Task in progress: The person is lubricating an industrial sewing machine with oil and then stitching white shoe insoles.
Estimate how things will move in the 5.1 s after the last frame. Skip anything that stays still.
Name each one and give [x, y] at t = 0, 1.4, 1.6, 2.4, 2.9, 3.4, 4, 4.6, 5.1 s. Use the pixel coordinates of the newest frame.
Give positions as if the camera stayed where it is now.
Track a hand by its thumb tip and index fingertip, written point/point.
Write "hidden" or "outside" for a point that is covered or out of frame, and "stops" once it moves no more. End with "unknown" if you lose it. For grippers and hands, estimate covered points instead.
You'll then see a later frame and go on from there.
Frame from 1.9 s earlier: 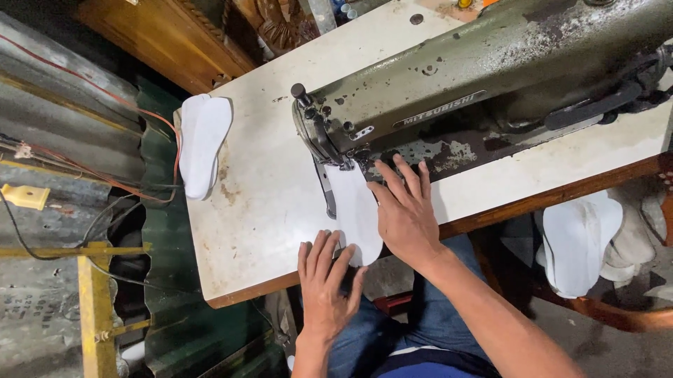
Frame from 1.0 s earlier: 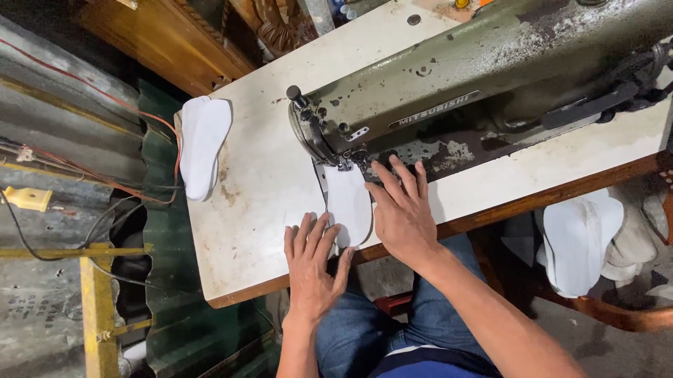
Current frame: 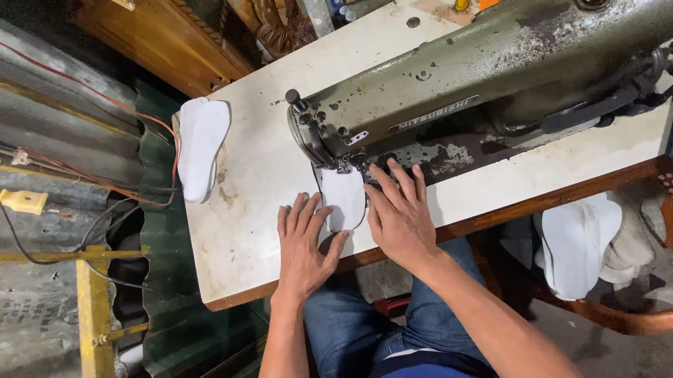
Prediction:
white shoe insole: [343, 189] [340, 183] [340, 182] [336, 179] [318, 184] [343, 217] [347, 211] [339, 201] [339, 194]
left hand: [348, 232]/[333, 209] [351, 206]/[327, 176] [352, 202]/[323, 159] [334, 194]/[310, 153] [328, 224]/[306, 188] [366, 286]/[348, 256] [374, 269]/[364, 250] [350, 259]/[345, 239] [357, 245]/[347, 224]

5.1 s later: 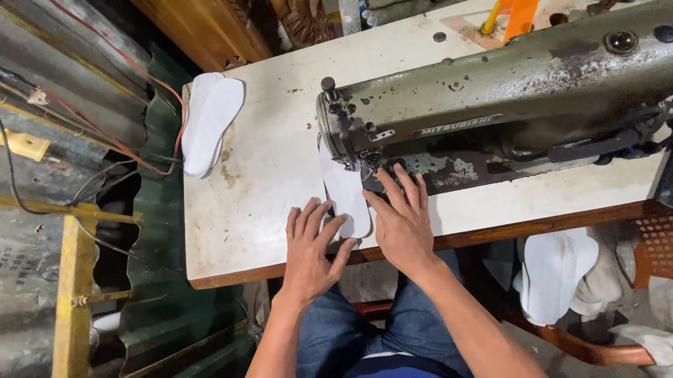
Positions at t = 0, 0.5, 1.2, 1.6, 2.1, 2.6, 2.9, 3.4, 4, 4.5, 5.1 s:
white shoe insole: [344, 187] [344, 183] [347, 181] [346, 177] [343, 177] [310, 181] [339, 208] [361, 206] [360, 199] [361, 193] [360, 191]
left hand: [354, 239]/[347, 217] [353, 227]/[344, 203] [352, 209]/[339, 181] [347, 208]/[330, 161] [319, 154]/[325, 122] [311, 202]/[298, 177] [338, 262]/[324, 234] [372, 265]/[368, 246] [372, 252]/[367, 233] [366, 243]/[359, 222] [359, 232]/[352, 214]
right hand: [379, 208]/[364, 195] [378, 209]/[365, 195] [371, 203]/[365, 189] [366, 200]/[366, 181] [367, 196]/[368, 176] [370, 198]/[374, 176] [373, 199]/[376, 174] [383, 203]/[376, 181] stops

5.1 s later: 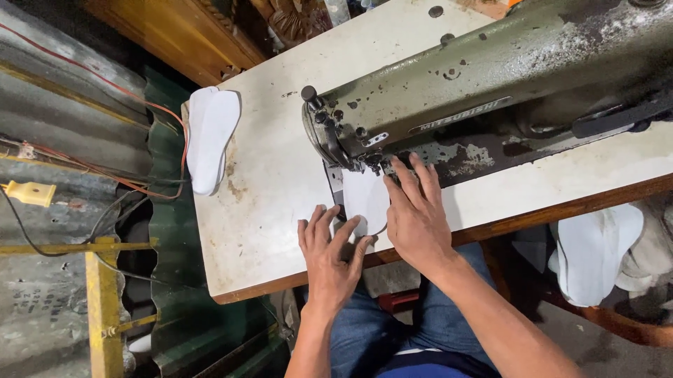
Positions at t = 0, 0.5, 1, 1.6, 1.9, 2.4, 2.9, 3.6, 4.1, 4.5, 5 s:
white shoe insole: [365, 195] [362, 191] [359, 187] [359, 181] [362, 172] [345, 180] [316, 174] [365, 220] [363, 210] [362, 208] [359, 204]
white shoe insole: [585, 258] [585, 258] [585, 258] [585, 258] [585, 258] [585, 258] [584, 252] [586, 256] [599, 257] [569, 277] [418, 349]
left hand: [369, 239]/[360, 220] [368, 227]/[349, 203] [366, 214]/[339, 184] [363, 205]/[338, 161] [362, 205]/[345, 162] [327, 157]/[324, 133] [280, 187]/[296, 159] [395, 282]/[376, 254] [391, 274]/[368, 234] [389, 269]/[366, 230] [381, 258]/[365, 230]
right hand: [392, 201]/[385, 178] [384, 199]/[384, 180] [376, 201]/[382, 178] [378, 205]/[378, 182] [514, 262]/[523, 244] [558, 271]/[603, 265] [583, 276]/[591, 282] [574, 287]/[608, 291] [616, 289]/[624, 299] [573, 321]/[581, 316] [476, 377]/[478, 377]

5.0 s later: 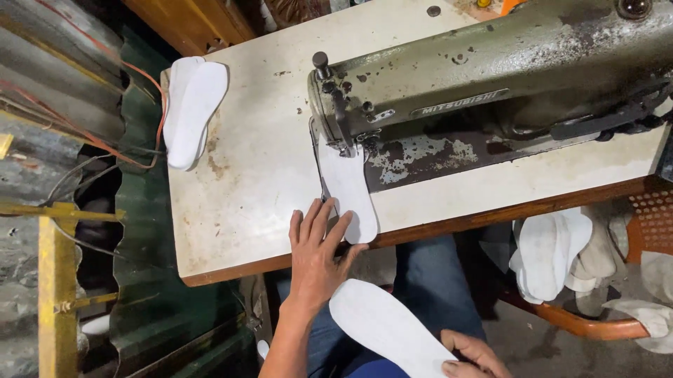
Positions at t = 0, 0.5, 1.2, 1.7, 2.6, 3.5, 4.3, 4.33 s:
white shoe insole: [347, 187] [347, 179] [345, 174] [345, 170] [343, 167] [343, 163] stops
white shoe insole: [394, 331] [405, 297] [423, 272] [391, 287] [371, 268] [366, 250] [366, 230] [367, 230]
left hand: [364, 242]/[351, 212] [342, 248]/[325, 207] [359, 225]/[356, 206] [351, 212]/[349, 199] [346, 205]/[344, 188] [335, 186]/[337, 176] stops
right hand: [444, 361]/[445, 362] [444, 337]/[440, 335] [456, 310]/[450, 290] [411, 373]/[409, 307] [384, 348]/[384, 287] [379, 309]/[375, 269] [397, 275]/[379, 249] [397, 274]/[378, 249]

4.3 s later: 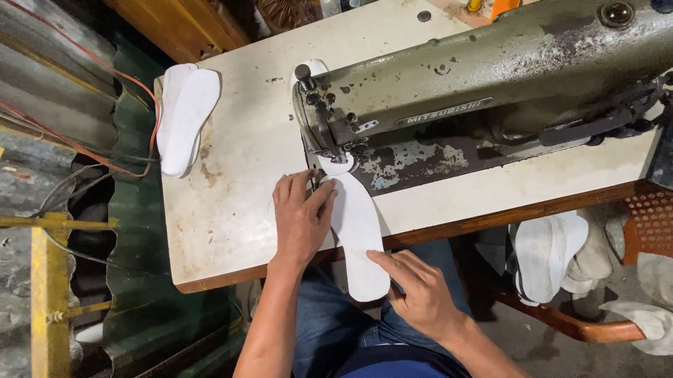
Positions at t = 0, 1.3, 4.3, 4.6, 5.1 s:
white shoe insole: [335, 164] [288, 85] [206, 118] stops
white shoe insole: [360, 235] [348, 216] [348, 186] [344, 186] [343, 180]
left hand: [332, 192]/[333, 182] [311, 148]/[309, 129] unknown
right hand: [393, 277]/[373, 252] [385, 257]/[362, 237] [347, 221]/[365, 184] [343, 220]/[360, 179] [345, 212]/[360, 178]

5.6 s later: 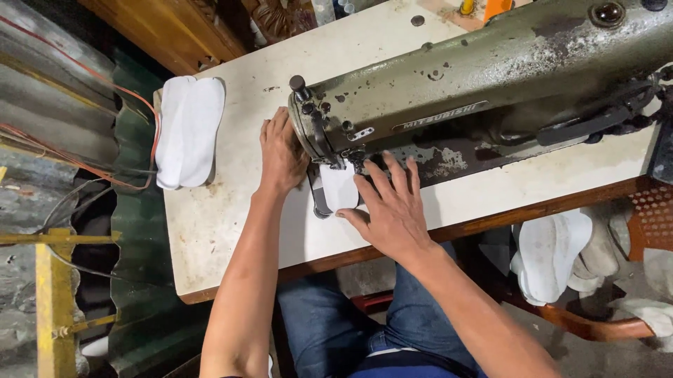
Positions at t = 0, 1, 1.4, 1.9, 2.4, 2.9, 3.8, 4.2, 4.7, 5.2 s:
white shoe insole: [338, 182] [336, 180] [334, 177] [286, 149] [310, 217] [341, 217] [337, 203] [336, 198] [334, 192] [328, 192]
left hand: [306, 148]/[299, 108] [297, 107]/[286, 88] [277, 110]/[271, 91] [254, 151]/[239, 128] [294, 263]/[272, 249] [352, 283]/[342, 263] [350, 258]/[336, 243] [346, 250]/[336, 236] [335, 242]/[328, 229] [330, 234]/[322, 219]
right hand: [337, 209]/[356, 180] [339, 196]/[353, 170] [342, 194]/[356, 173] [347, 194]/[359, 170] [360, 192]/[360, 168] [370, 199]/[355, 177] stops

